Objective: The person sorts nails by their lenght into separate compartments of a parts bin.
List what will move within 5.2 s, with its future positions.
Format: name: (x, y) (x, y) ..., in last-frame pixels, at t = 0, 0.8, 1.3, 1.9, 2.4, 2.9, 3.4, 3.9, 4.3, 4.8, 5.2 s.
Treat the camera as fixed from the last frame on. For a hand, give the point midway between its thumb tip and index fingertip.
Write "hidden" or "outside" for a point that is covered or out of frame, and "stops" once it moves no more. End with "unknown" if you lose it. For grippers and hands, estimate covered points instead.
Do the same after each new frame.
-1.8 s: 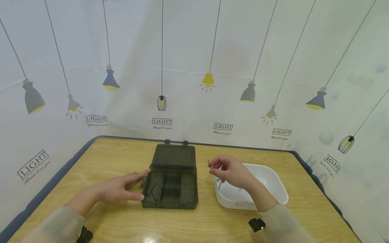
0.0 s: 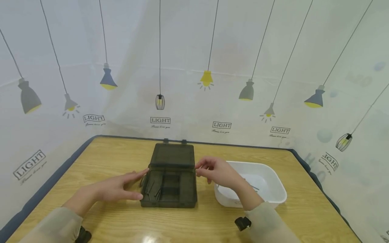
long dark nail: (254, 188) (254, 188) hidden hidden hidden hidden (247, 174) (228, 164) (206, 171) (184, 164) (168, 170)
right hand: (197, 169) (244, 177) (243, 181) (242, 182) (242, 183) (241, 182) (238, 173) (223, 166) (205, 166) (185, 165) (170, 167)

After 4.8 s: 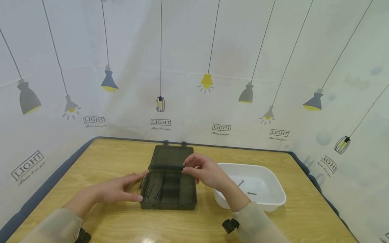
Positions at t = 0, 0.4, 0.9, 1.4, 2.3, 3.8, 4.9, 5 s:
long dark nail: (184, 166) (168, 172) (156, 182) (156, 193) hidden hidden hidden hidden
long dark nail: (241, 183) (241, 183) (241, 183) (241, 183) (241, 183) (236, 184) (236, 174) (236, 174)
right hand: (184, 166) (170, 169) (159, 175) (166, 174) (232, 172) (237, 183) (237, 175) (235, 174)

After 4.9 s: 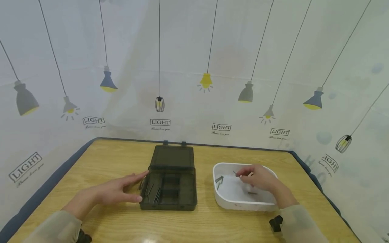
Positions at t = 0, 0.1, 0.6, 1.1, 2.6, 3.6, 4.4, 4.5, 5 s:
long dark nail: (236, 173) (236, 173) (229, 167) (208, 164) (154, 187) hidden hidden hidden hidden
right hand: (237, 175) (236, 174) (227, 165) (207, 164) (158, 176) (193, 169) (248, 185) (248, 186) (249, 190)

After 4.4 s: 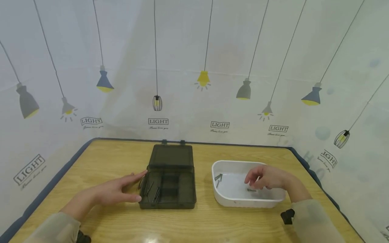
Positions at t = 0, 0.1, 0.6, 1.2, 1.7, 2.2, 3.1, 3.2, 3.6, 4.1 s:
short metal nail: (251, 190) (251, 190) (251, 190) (248, 189) (244, 182) (227, 175) (191, 174) (191, 175) (185, 195) (185, 195)
right hand: (247, 182) (247, 184) (249, 187) (246, 187) (241, 182) (225, 173) (192, 172) (191, 172) (198, 169) (219, 168)

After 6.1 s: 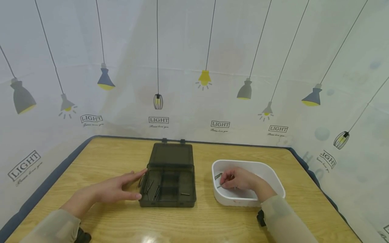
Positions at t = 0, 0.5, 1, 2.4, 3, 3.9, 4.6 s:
short metal nail: (221, 186) (222, 183) (223, 178) (194, 165) (183, 180) stops
right hand: (221, 182) (221, 182) (222, 177) (195, 165) (189, 169) (218, 169) (222, 176)

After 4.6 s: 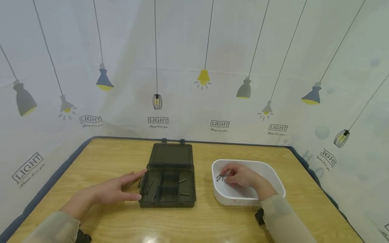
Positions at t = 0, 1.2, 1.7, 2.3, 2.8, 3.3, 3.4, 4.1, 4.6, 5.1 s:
short metal nail: (222, 178) (224, 180) (224, 179) (225, 176) (226, 176) (222, 172) (222, 171) (211, 163) (196, 163) (190, 169)
right hand: (222, 176) (224, 178) (224, 178) (225, 175) (224, 174) (221, 170) (221, 169) (210, 163) (198, 164) (190, 168)

